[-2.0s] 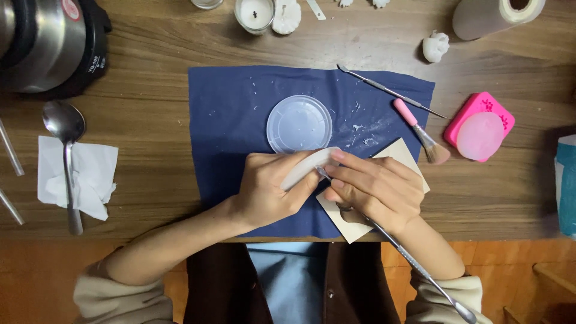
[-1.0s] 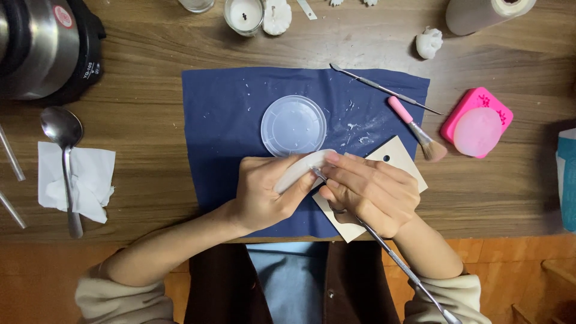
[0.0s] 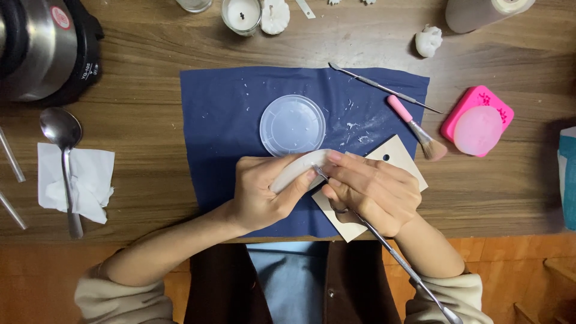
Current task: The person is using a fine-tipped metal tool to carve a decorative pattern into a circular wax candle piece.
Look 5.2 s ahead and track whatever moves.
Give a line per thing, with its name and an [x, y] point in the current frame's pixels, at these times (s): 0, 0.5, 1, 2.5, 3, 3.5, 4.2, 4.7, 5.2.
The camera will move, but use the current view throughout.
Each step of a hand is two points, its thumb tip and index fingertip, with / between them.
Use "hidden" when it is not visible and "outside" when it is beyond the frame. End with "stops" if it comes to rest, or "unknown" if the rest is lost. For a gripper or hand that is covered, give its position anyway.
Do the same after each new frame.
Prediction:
round white wax disc: [301, 171] [300, 170] [298, 170] [297, 158] [300, 159] stops
metal carving tool with spoon-shaped end: [387, 246] [390, 245] [391, 245] [375, 231] [378, 230] [377, 232] [386, 225] [397, 208] [399, 193]
left hand: [310, 168]/[317, 157] [311, 169]/[315, 158] [311, 170]/[315, 156] [299, 153]/[309, 136] [301, 156]/[313, 148] [307, 156]/[317, 141] [306, 155]/[317, 138] [308, 159]/[316, 141] [309, 161]/[318, 142]
right hand: [327, 182]/[330, 183] [328, 182]/[331, 181] [331, 181]/[334, 181] [325, 178]/[325, 172] [331, 175]/[332, 163] [329, 176]/[327, 166] [329, 177]/[327, 173] [331, 171]/[330, 168] [331, 171]/[328, 165]

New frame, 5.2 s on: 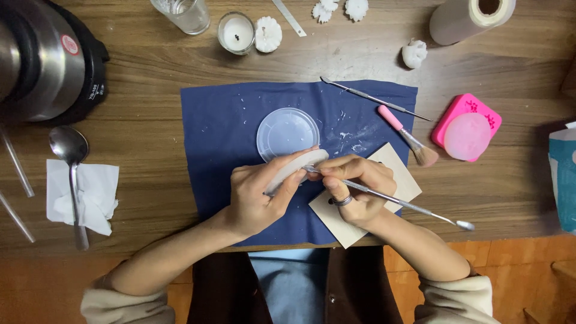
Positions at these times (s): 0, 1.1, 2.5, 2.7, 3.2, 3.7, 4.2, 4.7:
round white wax disc: [296, 170] [297, 170] [300, 202] [299, 201] [297, 186] [308, 192] [311, 176] [308, 176]
metal carving tool with spoon-shaped end: [389, 198] [389, 184] [368, 203] [356, 202] [393, 187] [391, 204] [414, 193] [384, 196]
left hand: [302, 170]/[310, 152] [301, 171]/[309, 153] [313, 174]/[317, 183] [313, 172]/[318, 184] [301, 170]/[320, 142] [311, 188]/[305, 128] [305, 171]/[313, 167] [303, 170]/[313, 165]
right hand: [324, 179]/[321, 174] [324, 176]/[321, 171] [322, 190]/[317, 181] [321, 187]/[318, 186] [345, 162]/[350, 163] [318, 179]/[322, 171] [335, 163]/[331, 156] [325, 168]/[328, 158]

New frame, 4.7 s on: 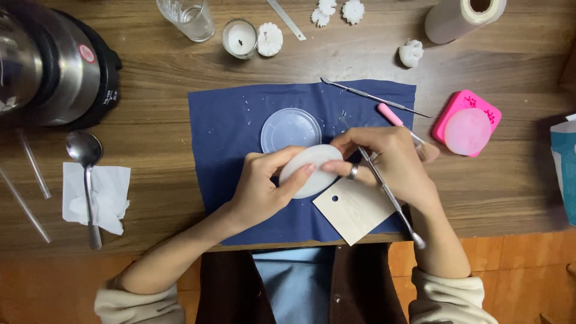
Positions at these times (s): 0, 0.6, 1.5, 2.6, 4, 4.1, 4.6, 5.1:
round white wax disc: [311, 171] [301, 173] [298, 161] [309, 166] [311, 163] [312, 162] [314, 157] [290, 172]
metal carving tool with spoon-shaped end: [385, 187] [416, 173] [333, 205] [337, 204] [341, 199] [341, 199] [347, 199] [374, 188]
left hand: [306, 165]/[316, 161] [302, 162]/[308, 163] [296, 159]/[303, 141] [309, 176]/[322, 150] [309, 170]/[319, 143] [311, 169]/[321, 142] [313, 165]/[322, 139] [286, 144]/[278, 129]
right hand: [327, 162]/[330, 152] [351, 141]/[357, 154] [335, 188]/[310, 185] [313, 188]/[304, 192] [311, 178]/[303, 192] [313, 178]/[303, 188] [315, 176]/[302, 180] [355, 170]/[353, 139]

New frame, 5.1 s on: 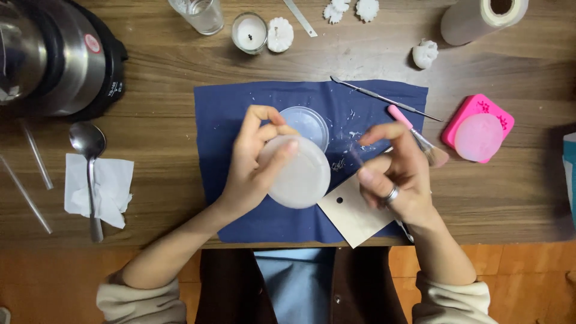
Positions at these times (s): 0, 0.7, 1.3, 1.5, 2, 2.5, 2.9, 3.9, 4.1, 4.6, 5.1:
round white wax disc: [295, 172] [296, 168] [271, 136] [273, 148] [281, 154] [283, 155] [284, 154] stops
metal carving tool with spoon-shaped end: [382, 192] [365, 179] [373, 167] [397, 158] [400, 168] [399, 176] [397, 177] stops
left hand: [292, 143]/[285, 127] [312, 172]/[314, 152] [315, 161]/[320, 132] [322, 168]/[325, 146] [325, 165]/[325, 149] [318, 161]/[325, 153] [324, 163]/[323, 150] [319, 163]/[326, 152] [320, 162]/[325, 151] [324, 163]/[325, 152] [328, 164]/[327, 157]
right hand: [363, 172]/[362, 140] [326, 180]/[321, 175] [345, 155]/[336, 147] [347, 154]/[341, 156] [346, 159]/[345, 160] [352, 156]/[342, 160] [348, 156]/[340, 158] [345, 160]/[337, 157] [344, 160]/[335, 157] [346, 167]/[332, 155] [343, 166]/[329, 154]

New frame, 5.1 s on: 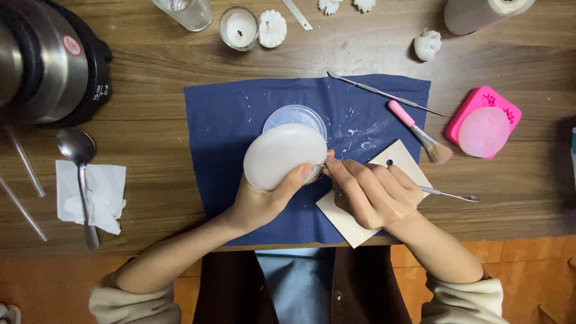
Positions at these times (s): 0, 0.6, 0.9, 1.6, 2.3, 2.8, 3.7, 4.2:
metal carving tool with spoon-shaped end: [399, 184] [392, 175] [382, 170] [405, 179] [400, 186] [398, 186] [395, 185] [392, 180]
left hand: [328, 167]/[326, 160] [325, 169]/[327, 155] [313, 172]/[320, 158] [300, 164]/[310, 148] [309, 161]/[318, 155] [308, 168]/[305, 158] [316, 174]/[309, 154] [315, 176]/[311, 155]

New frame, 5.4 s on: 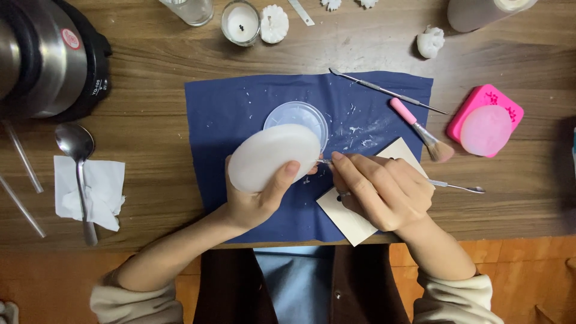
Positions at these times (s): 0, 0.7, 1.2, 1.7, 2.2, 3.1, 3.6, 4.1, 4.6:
round white wax disc: [275, 158] [281, 163] [280, 164] [280, 166] [281, 168] [284, 169] [281, 142] [299, 142] [282, 142]
metal carving tool with spoon-shaped end: [400, 176] [398, 183] [395, 182] [394, 182] [391, 182] [378, 175] [424, 161] [454, 150] [382, 171]
left hand: [309, 164]/[315, 157] [316, 164]/[300, 169] [308, 167]/[294, 165] [305, 174]/[287, 160] [311, 174]/[287, 153] [318, 180]/[315, 168] [296, 162]/[305, 137] [311, 165]/[314, 160] [304, 161]/[300, 134]
right hand: [348, 173]/[336, 158] [346, 173]/[333, 163] [345, 174]/[328, 162] [342, 177]/[328, 166] [346, 179]/[328, 166] [343, 183]/[329, 172] [359, 156]/[355, 150] [400, 138]/[355, 120] [358, 169]/[335, 159]

